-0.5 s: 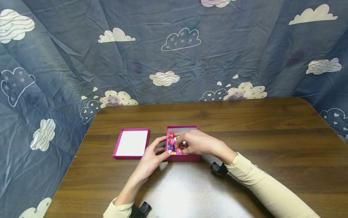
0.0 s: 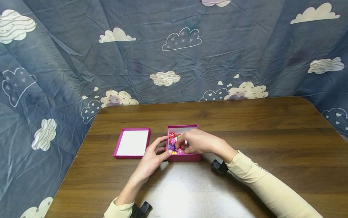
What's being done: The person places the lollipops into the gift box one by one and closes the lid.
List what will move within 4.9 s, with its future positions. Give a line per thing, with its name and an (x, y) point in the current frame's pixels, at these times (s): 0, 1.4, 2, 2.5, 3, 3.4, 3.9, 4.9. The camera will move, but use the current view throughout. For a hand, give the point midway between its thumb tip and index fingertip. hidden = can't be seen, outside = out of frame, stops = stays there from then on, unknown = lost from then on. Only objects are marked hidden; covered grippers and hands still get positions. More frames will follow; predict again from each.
pink square box lid with white interior: (132, 143) (132, 143) (132, 143) (132, 143) (131, 143) (128, 142) (129, 142) (151, 138)
left hand: (176, 143) (158, 141) (128, 140) (125, 139) (124, 141) (122, 141) (124, 142) (138, 134)
right hand: (187, 150) (168, 145) (145, 146) (149, 143) (149, 143) (145, 141) (145, 140) (175, 133)

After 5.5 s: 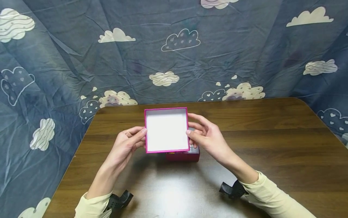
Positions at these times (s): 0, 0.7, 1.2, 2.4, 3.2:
pink square box lid with white interior: (167, 130) (183, 120) (184, 129) (182, 135) (183, 140)
left hand: (154, 130) (168, 123) (171, 126) (172, 134) (172, 138)
right hand: (192, 124) (206, 122) (208, 127) (203, 131) (202, 135)

